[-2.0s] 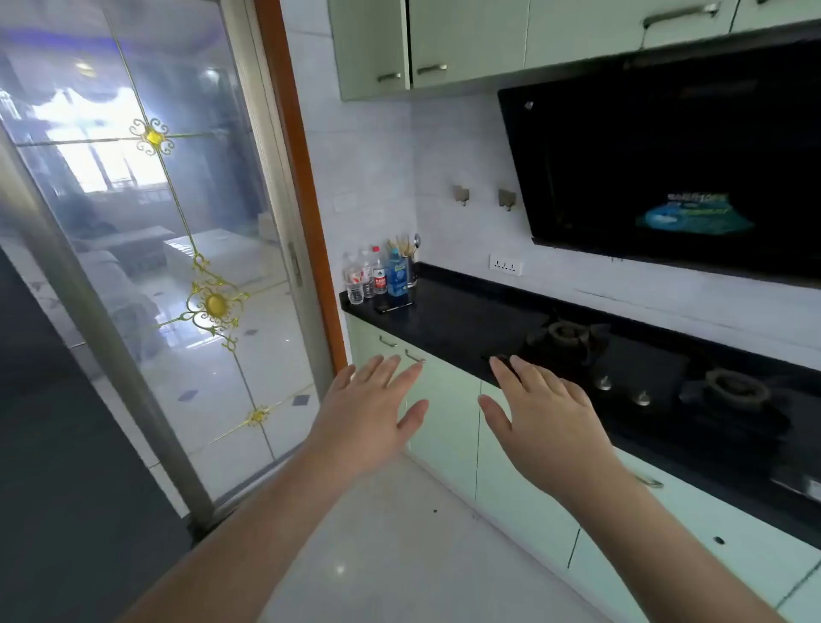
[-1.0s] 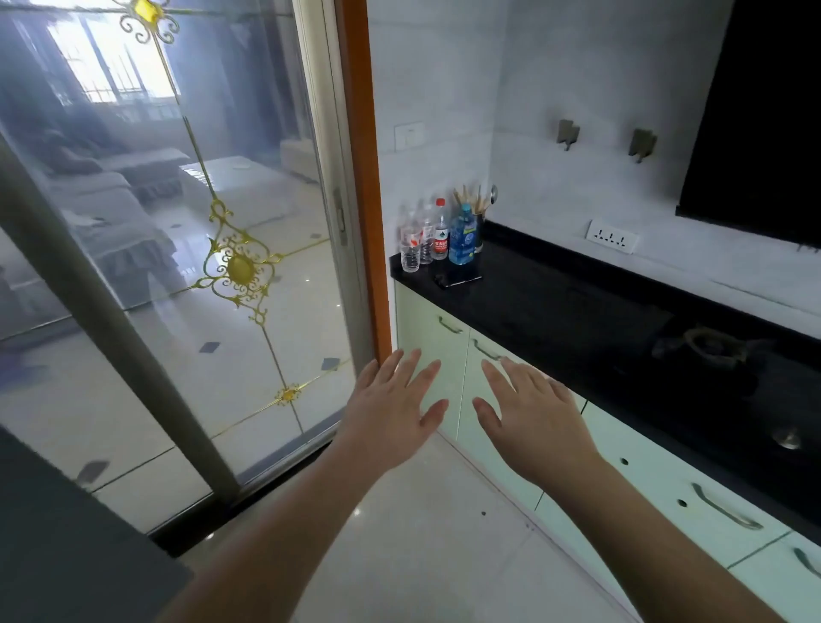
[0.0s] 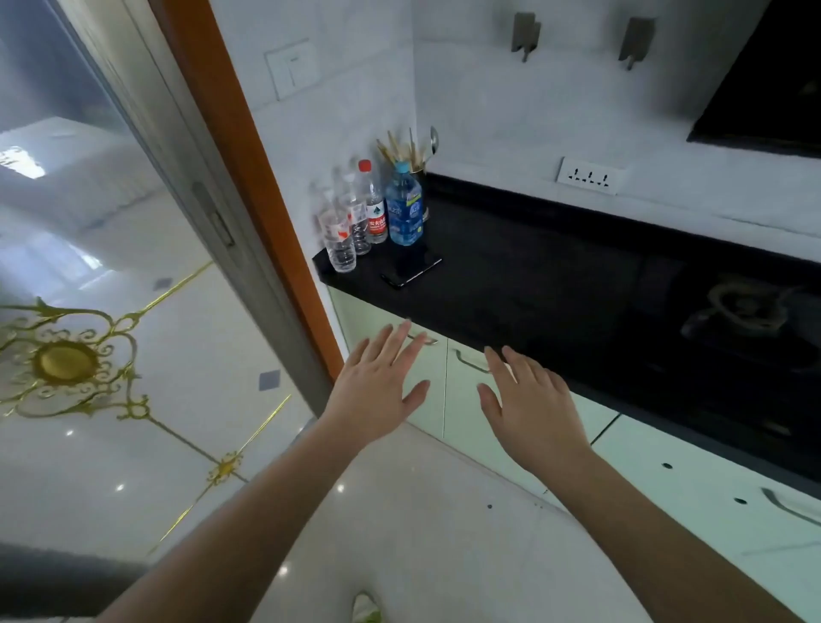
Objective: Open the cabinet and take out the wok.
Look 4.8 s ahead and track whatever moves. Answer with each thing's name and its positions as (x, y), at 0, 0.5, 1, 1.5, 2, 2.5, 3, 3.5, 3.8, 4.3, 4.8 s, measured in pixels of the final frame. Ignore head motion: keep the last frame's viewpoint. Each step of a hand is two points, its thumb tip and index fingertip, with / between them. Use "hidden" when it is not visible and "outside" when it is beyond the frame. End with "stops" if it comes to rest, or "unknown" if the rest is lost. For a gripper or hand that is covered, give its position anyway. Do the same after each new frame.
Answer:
pale green cabinet door: (398, 353) (398, 353) (398, 353) (398, 353) (398, 353) (398, 353) (395, 336) (390, 348) (384, 364) (387, 370) (385, 381)
pale green cabinet door: (513, 411) (513, 411) (513, 411) (513, 411) (513, 411) (513, 411) (517, 405) (504, 420) (488, 437) (479, 457) (491, 487)
left hand: (429, 378)/(423, 329) (413, 363)/(420, 326) (404, 357)/(411, 323) (353, 351)/(370, 324) (388, 359)/(403, 334) (421, 357)/(422, 341) (434, 348)/(425, 339) (431, 361)/(416, 354) (420, 384)/(399, 370) (415, 387)/(394, 372) (405, 391)/(386, 378)
right hand: (481, 384)/(489, 346) (439, 385)/(457, 356) (430, 368)/(449, 345) (377, 369)/(410, 344) (407, 369)/(433, 350) (448, 369)/(467, 357) (464, 360)/(469, 363) (445, 371)/(462, 378) (426, 395)/(454, 409) (437, 439)/(457, 449) (458, 498)/(469, 486)

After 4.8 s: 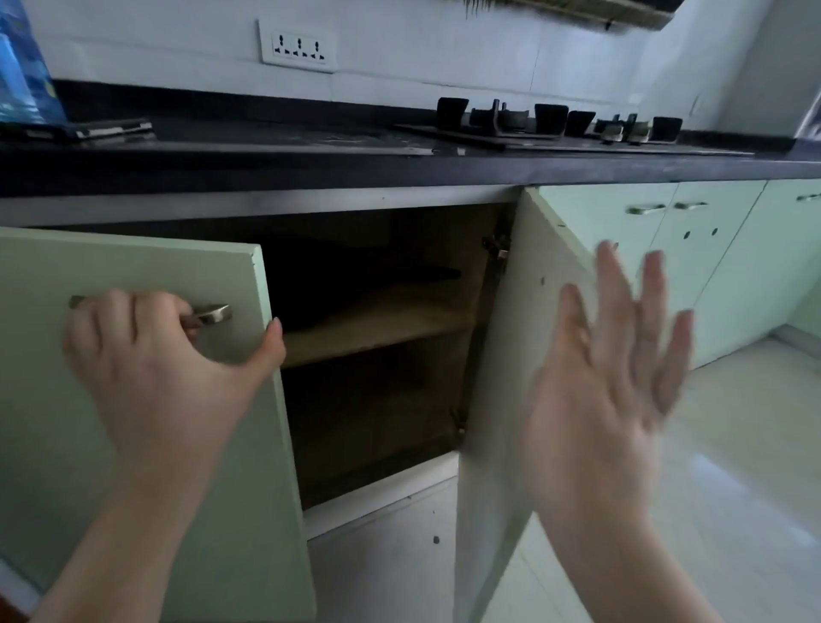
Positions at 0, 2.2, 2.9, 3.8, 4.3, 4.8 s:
pale green cabinet door: (154, 437) outside stops
pale green cabinet door: (520, 379) (574, 378) stops
black wok with a long handle: (321, 276) (321, 276) (284, 283) (306, 283) (309, 298) (322, 301)
left hand: (268, 321)/(184, 329) (308, 399)/(285, 354) (348, 342)/(340, 301) (316, 311)/(346, 337) (360, 346)/(373, 363) (368, 369)/(377, 385)
right hand: (574, 367)/(583, 304) (298, 357)/(276, 328) (412, 287)/(409, 265) (331, 345)/(331, 347) (342, 376)/(340, 380) (346, 427)/(345, 431)

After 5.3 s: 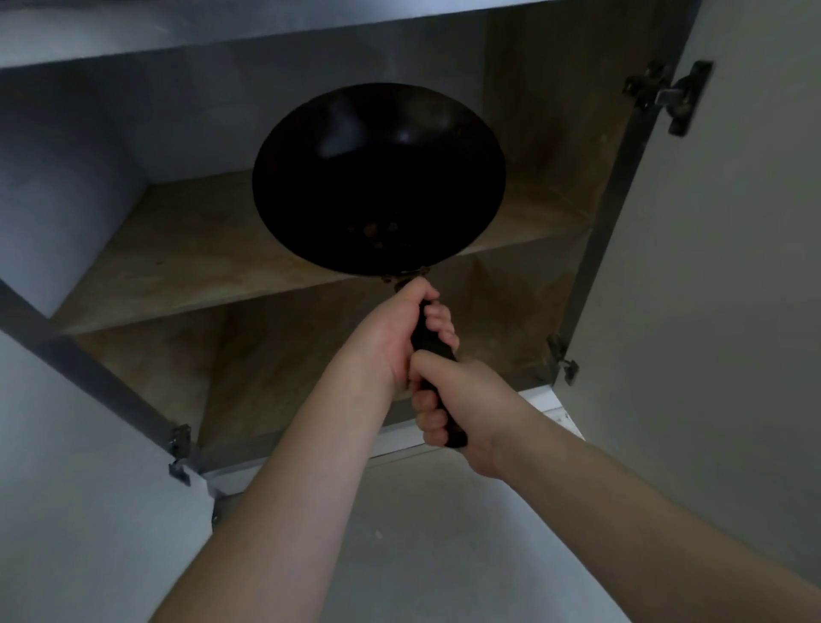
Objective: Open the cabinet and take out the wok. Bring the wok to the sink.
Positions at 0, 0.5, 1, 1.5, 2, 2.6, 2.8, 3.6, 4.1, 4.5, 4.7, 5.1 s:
black wok with a long handle: (380, 180) (400, 131) (416, 74) outside hidden hidden hidden hidden hidden hidden hidden hidden
left hand: (444, 296)/(430, 306) (455, 308)/(438, 304) (502, 328)/(482, 305) unknown
right hand: (407, 382)/(417, 383) (416, 381)/(431, 380) (476, 403)/(478, 404) unknown

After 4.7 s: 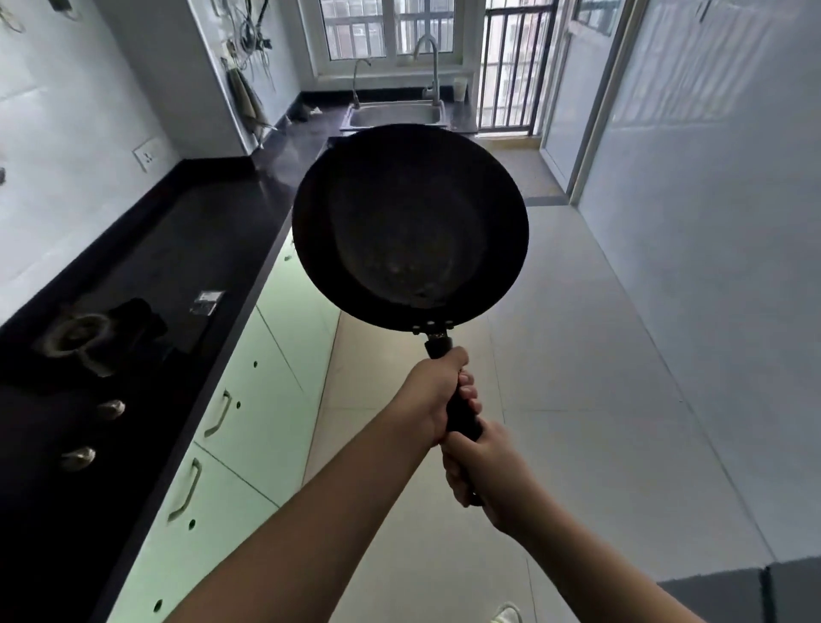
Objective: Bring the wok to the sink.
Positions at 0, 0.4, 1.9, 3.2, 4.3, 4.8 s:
black wok with a long handle: (410, 227) (476, 226) (437, 110) (401, 76) (387, 87) (395, 94)
left hand: (470, 360)/(459, 371) (511, 328)/(506, 328) (453, 168)/(448, 161) (417, 110)/(413, 104) (399, 111)/(394, 103) (402, 117)/(397, 108)
right hand: (448, 445)/(450, 448) (495, 384)/(501, 383) (439, 182)/(441, 176) (407, 111)/(408, 106) (384, 103)/(385, 102) (389, 109)/(388, 106)

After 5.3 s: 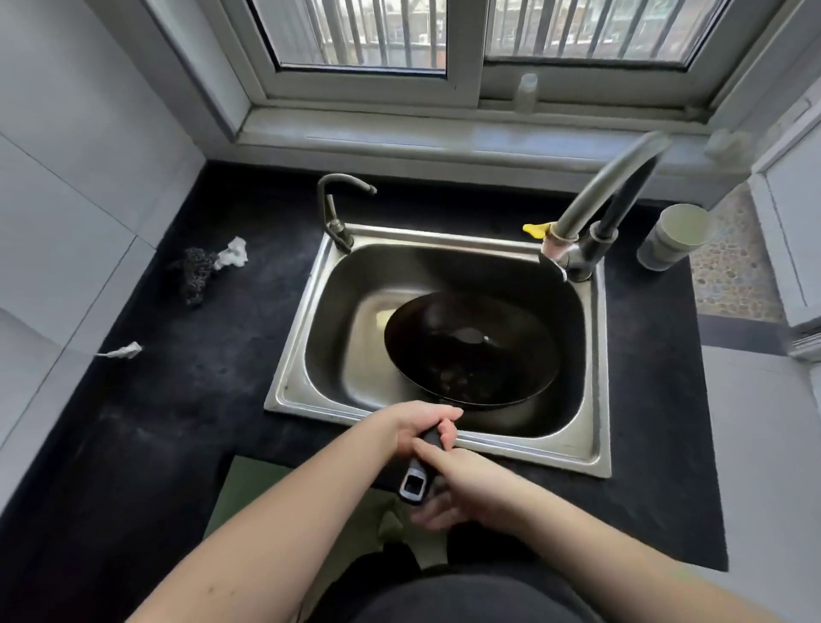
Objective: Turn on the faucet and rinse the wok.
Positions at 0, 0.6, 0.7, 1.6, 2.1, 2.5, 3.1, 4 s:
black wok with a long handle: (471, 349) (473, 349) (472, 351) (474, 354) (471, 362) (453, 373) (438, 364) (434, 338)
left hand: (457, 414)/(448, 427) (450, 418)/(446, 438) (445, 420)/(442, 443) (442, 439)/(437, 451) (452, 444)/(444, 459) (440, 439)/(438, 453) (419, 481)/(422, 478) (407, 483)/(397, 487)
right hand: (408, 444)/(405, 478) (561, 288)/(550, 279) (559, 285)/(551, 282) (542, 281)/(546, 289) (507, 403)/(496, 416) (451, 435)/(434, 452) (403, 433)/(396, 465) (391, 428)/(375, 458)

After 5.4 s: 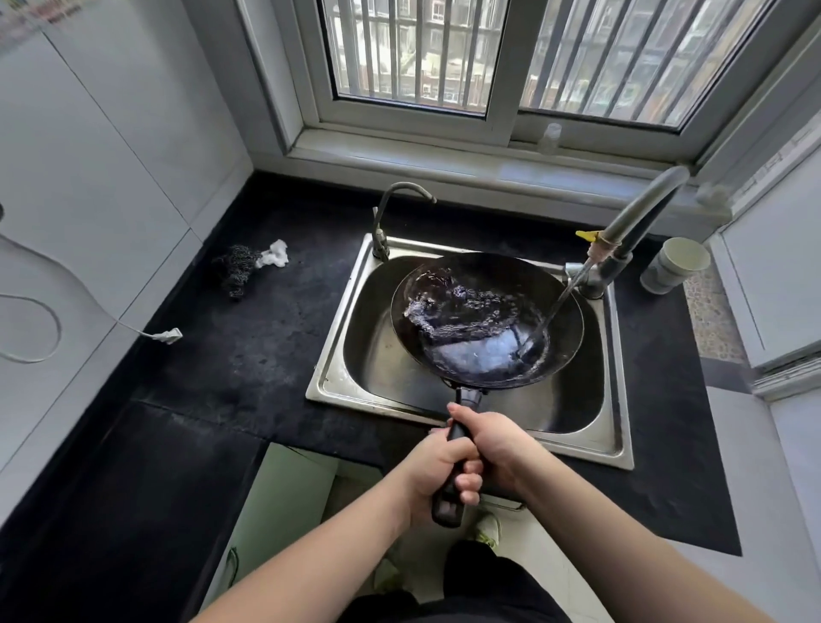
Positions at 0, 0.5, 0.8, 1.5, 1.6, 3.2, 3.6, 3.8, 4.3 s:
black wok with a long handle: (488, 321) (465, 320) (455, 319) (451, 311) (453, 316) (511, 365) (520, 355) (529, 342) (579, 333)
left hand: (478, 455)/(475, 450) (456, 487)/(459, 475) (436, 480)/(435, 474) (427, 458)/(425, 443) (423, 456)/(422, 445) (505, 344)/(499, 357) (550, 345)/(549, 337) (542, 327)/(542, 320) (582, 366)/(581, 356)
right hand: (445, 406)/(435, 436) (434, 431)/(416, 457) (415, 421)/(403, 442) (400, 401)/(401, 428) (398, 403)/(400, 430) unknown

